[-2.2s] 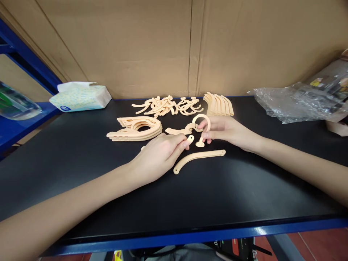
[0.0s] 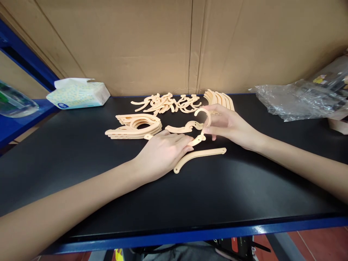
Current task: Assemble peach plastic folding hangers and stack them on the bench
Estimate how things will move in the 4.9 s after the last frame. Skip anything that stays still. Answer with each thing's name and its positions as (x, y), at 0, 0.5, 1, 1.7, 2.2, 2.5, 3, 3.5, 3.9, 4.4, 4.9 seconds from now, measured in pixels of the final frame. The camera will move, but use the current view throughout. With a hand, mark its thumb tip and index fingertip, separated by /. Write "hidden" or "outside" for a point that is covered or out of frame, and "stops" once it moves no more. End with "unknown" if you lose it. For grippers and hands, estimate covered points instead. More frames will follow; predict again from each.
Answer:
peach plastic hanger hook: (209, 119) (210, 118) (210, 118) (210, 119) (209, 122) (200, 125) (191, 124) (186, 123) (186, 122) (188, 124) (189, 120)
peach plastic hanger arm: (191, 144) (192, 143) (192, 144) (192, 143) (185, 146) (174, 154) (168, 156) (164, 157) stops
peach plastic hanger arm: (198, 153) (198, 153) (198, 153) (198, 153) (198, 153) (200, 156) (192, 158) (201, 148) (203, 144) (202, 142) (200, 149)
left hand: (193, 145)/(188, 146) (193, 145)/(187, 145) (191, 146)/(188, 143) (189, 146)/(188, 143) (190, 148)/(192, 142) (193, 143)/(189, 150) (188, 141)/(190, 143) (187, 139)/(186, 141) (187, 136)/(186, 139) (189, 138)/(190, 141) (191, 140)/(192, 143)
right hand: (202, 132)/(200, 112) (201, 126)/(202, 111) (200, 126)/(201, 110) (200, 129)/(201, 113) (199, 136)/(198, 115) (197, 139)/(197, 119) (196, 157)/(195, 157) (202, 146)/(199, 147) (197, 149)/(204, 147) (198, 145)/(200, 142) (196, 152)/(202, 147)

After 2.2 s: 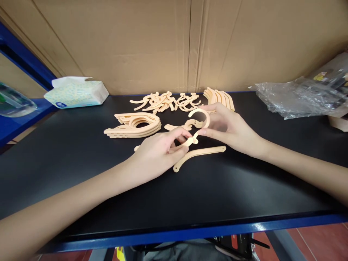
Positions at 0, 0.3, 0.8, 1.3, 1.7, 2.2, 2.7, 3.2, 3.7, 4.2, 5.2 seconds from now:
peach plastic hanger hook: (208, 120) (199, 123) (190, 122) (185, 121) (185, 120) (187, 122) (188, 118) (188, 120) (190, 122) (190, 119) (192, 122)
peach plastic hanger arm: (184, 145) (173, 153) (167, 155) (163, 156) (163, 155) (163, 156) (164, 157) (163, 157) (163, 157) (163, 157) (168, 153)
peach plastic hanger arm: (198, 152) (199, 154) (192, 156) (200, 146) (202, 143) (201, 141) (199, 147) (202, 143) (202, 143) (202, 145) (205, 148)
left hand: (189, 147)/(192, 141) (192, 141)/(189, 149) (187, 139)/(189, 141) (186, 138)/(185, 139) (186, 134)/(185, 138) (188, 136)/(189, 140) (190, 138)/(191, 141) (189, 137)/(191, 137) (188, 138)/(193, 138) (190, 138)/(194, 139) (190, 139)/(192, 150)
right hand: (198, 134)/(197, 113) (196, 137)/(196, 117) (195, 155)/(194, 155) (201, 144)/(198, 145) (196, 147)/(203, 146) (197, 144)/(200, 140) (196, 150)/(201, 146) (197, 146)/(204, 144) (197, 146)/(200, 143) (197, 149)/(200, 145) (198, 151)/(204, 153)

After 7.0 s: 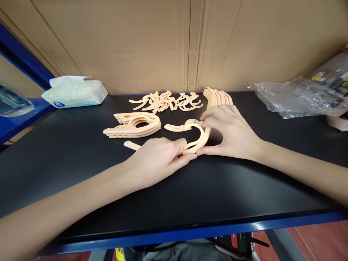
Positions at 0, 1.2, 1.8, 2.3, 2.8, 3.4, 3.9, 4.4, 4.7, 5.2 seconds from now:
peach plastic hanger hook: (201, 131) (200, 128) (201, 130) (205, 133) (205, 136) (209, 125) (212, 116) (213, 119) (213, 116) (213, 121)
peach plastic hanger arm: (155, 151) (183, 164) (195, 157) (203, 149) (206, 146) (203, 151) (202, 142) stops
peach plastic hanger arm: (207, 134) (203, 125) (199, 127) (194, 132) (194, 134) (199, 133) (208, 115) (210, 118) (211, 115) (210, 119)
peach notched hanger end piece: (183, 127) (183, 127) (183, 127) (183, 127) (183, 127) (183, 127) (183, 127) (183, 128) (184, 131) (184, 136)
left hand: (193, 156)/(175, 160) (197, 168)/(189, 165) (193, 160)/(193, 157) (190, 151)/(191, 149) (189, 149)/(190, 149) (190, 155)/(190, 153) (190, 148)/(190, 145) (177, 134)/(179, 131) (177, 134)/(179, 133) (177, 138)/(182, 140)
right hand: (195, 154)/(201, 131) (199, 141)/(201, 137) (208, 131)/(197, 127) (211, 129)/(199, 131) (212, 129)/(200, 131) (206, 150)/(210, 153) (207, 142)/(210, 146) (202, 142)/(202, 139) (199, 142)/(202, 137) (201, 143)/(194, 138)

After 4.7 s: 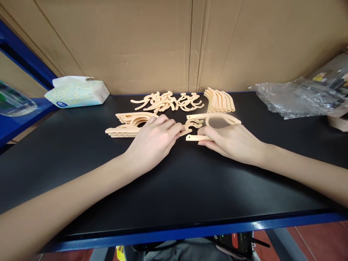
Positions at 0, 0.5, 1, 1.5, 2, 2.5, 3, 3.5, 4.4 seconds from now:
peach plastic hanger arm: (202, 138) (203, 140) (203, 142) (202, 146) (206, 139) (204, 140) (204, 142) (201, 144) (202, 145)
peach notched hanger end piece: (185, 131) (186, 135) (186, 138) (186, 140) (182, 137) (182, 141) (182, 144) (183, 147) (182, 150)
left hand: (179, 133)/(180, 133) (178, 137)/(183, 139) (172, 145)/(187, 140) (175, 142)/(180, 144) (185, 139)/(177, 146) (186, 145)/(179, 150) (194, 149)/(176, 154) (188, 150)/(175, 153) (190, 152)/(175, 156)
right hand: (201, 141)/(203, 137) (202, 143)/(195, 138) (202, 144)/(193, 140) (202, 148)/(195, 144) (203, 143)/(201, 141) (201, 143)/(202, 142) (201, 146)/(203, 143) (201, 148)/(200, 144) (201, 149)/(201, 141)

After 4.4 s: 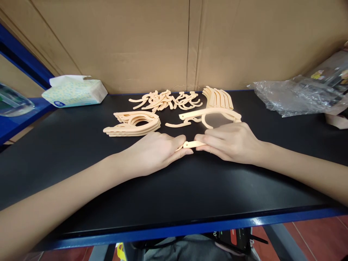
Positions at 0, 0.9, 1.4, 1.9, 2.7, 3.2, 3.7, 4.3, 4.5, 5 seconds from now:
peach plastic hanger hook: (210, 112) (208, 114) (205, 121) (207, 118) (206, 121) (206, 120) (205, 120) (204, 119) (200, 120) (197, 122)
peach plastic hanger arm: (200, 144) (198, 145) (198, 146) (198, 146) (197, 147) (197, 149) (197, 148) (200, 148) (203, 146) (207, 150)
peach plastic hanger arm: (209, 111) (207, 112) (204, 120) (206, 116) (204, 120) (204, 119) (204, 119) (202, 117) (199, 115) (197, 118)
peach notched hanger end piece: (179, 148) hidden hidden hidden hidden hidden hidden hidden (180, 153) (181, 160)
left hand: (188, 150)/(173, 154) (188, 151)/(174, 153) (188, 150)/(174, 148) (188, 151)/(174, 150) (186, 151)/(174, 151) (186, 153)/(172, 153) (186, 153)/(171, 155) (188, 153)/(179, 154) (190, 153)/(179, 154) (190, 164)/(180, 162)
right hand: (198, 147)/(199, 140) (199, 149)/(195, 142) (200, 149)/(195, 148) (199, 150)/(195, 144) (198, 150)/(193, 148) (198, 151)/(194, 147) (198, 151)/(192, 148) (198, 155)/(194, 148) (203, 139)/(202, 136) (204, 121)/(203, 130)

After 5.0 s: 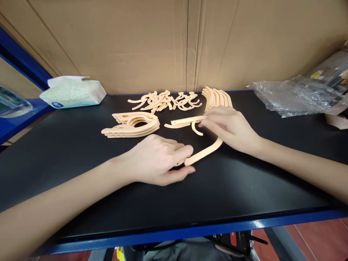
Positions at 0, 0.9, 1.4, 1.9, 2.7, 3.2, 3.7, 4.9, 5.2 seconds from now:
peach plastic hanger hook: (196, 123) (196, 117) (195, 118) (195, 127) (210, 139) (201, 148) (192, 157) hidden hidden
peach plastic hanger arm: (207, 152) (204, 161) (203, 161) (196, 153) (198, 151) (182, 166) (179, 151) (190, 135) (189, 130)
peach plastic hanger arm: (196, 119) (197, 114) (197, 114) (195, 122) (194, 130) (195, 146) (194, 169) (185, 154) (185, 153)
peach notched hanger end piece: (181, 162) (194, 160) (194, 160) hidden hidden hidden hidden hidden hidden
peach notched hanger end piece: (181, 125) (181, 125) (181, 125) (181, 125) (181, 125) (181, 125) (185, 124) (203, 136) (207, 137)
left hand: (189, 165)/(179, 164) (185, 149)/(199, 145) (197, 178)/(203, 159) (186, 153)/(191, 153) (188, 148)/(191, 145) (190, 153)/(184, 156) (184, 152)/(197, 153) (185, 146)/(190, 148) (186, 146)/(191, 143)
right hand: (204, 122)/(202, 131) (205, 124)/(199, 125) (205, 126)/(198, 125) (202, 131)/(201, 134) (199, 145)/(194, 140) (199, 163)/(198, 155) (203, 127)/(198, 126) (205, 136)/(211, 137) (203, 137)/(213, 139)

